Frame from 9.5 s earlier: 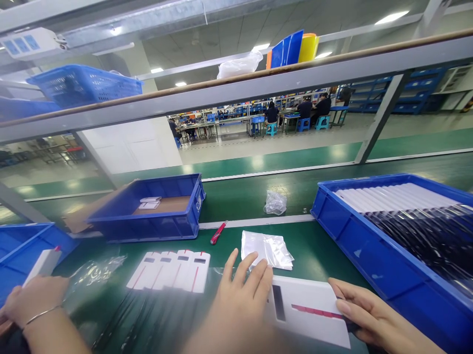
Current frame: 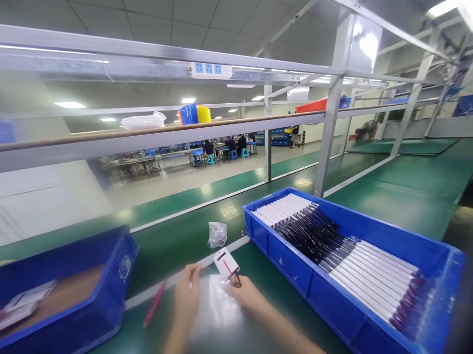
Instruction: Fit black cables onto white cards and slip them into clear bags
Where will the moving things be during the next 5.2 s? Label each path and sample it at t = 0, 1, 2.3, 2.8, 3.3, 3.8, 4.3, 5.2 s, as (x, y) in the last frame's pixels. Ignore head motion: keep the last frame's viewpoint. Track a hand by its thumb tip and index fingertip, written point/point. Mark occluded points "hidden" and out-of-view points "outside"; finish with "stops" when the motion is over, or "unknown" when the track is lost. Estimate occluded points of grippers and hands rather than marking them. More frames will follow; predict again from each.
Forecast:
white card with red stripe and black cable: (227, 264) (206, 275) (206, 283) (215, 276) (201, 286) (192, 303) (206, 289) (202, 290)
clear plastic bag: (219, 299) (199, 348) (199, 346) (202, 335) (201, 350) outside outside outside
left hand: (200, 268)/(202, 271) (188, 311)/(191, 323) (203, 329)/(204, 342) (198, 343)/outside outside (218, 353)/(224, 349) (207, 345)/outside outside
right hand: (222, 281)/(223, 276) (205, 314)/(212, 325) (201, 342)/(212, 334) (216, 320)/(224, 324) (206, 338)/(211, 334) outside/(206, 353) outside/(215, 344) (209, 331)/(213, 333)

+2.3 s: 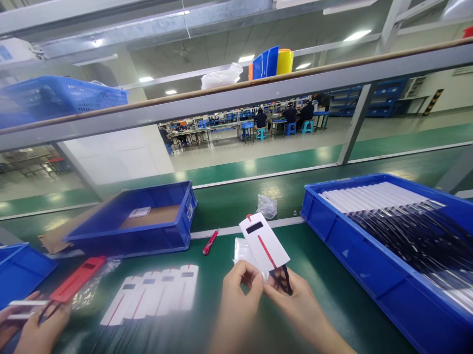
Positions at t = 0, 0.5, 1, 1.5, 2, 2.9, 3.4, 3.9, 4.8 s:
white card with red stripe and black cable: (264, 243) (273, 240) (259, 244) (252, 253) (263, 248) (261, 247) (324, 284) (324, 304) (265, 262)
clear plastic bag: (256, 284) (261, 279) (257, 288) (280, 311) (268, 312) (274, 308) (258, 309) (260, 315) (274, 319)
left hand: (261, 274)/(261, 284) (257, 282)/(257, 292) (288, 307)/(287, 316) (274, 297)/(281, 297) (263, 287)/(265, 294) (270, 296)/(267, 295) (251, 283)/(248, 287) (256, 294)/(253, 293) (268, 309)/(266, 307)
right hand: (259, 283)/(267, 282) (273, 274)/(278, 280) (262, 282)/(267, 282) (264, 295)/(263, 291) (272, 302)/(269, 289) (268, 279)/(270, 281) (351, 303)/(358, 317) (351, 316)/(349, 313) (275, 302)/(278, 302)

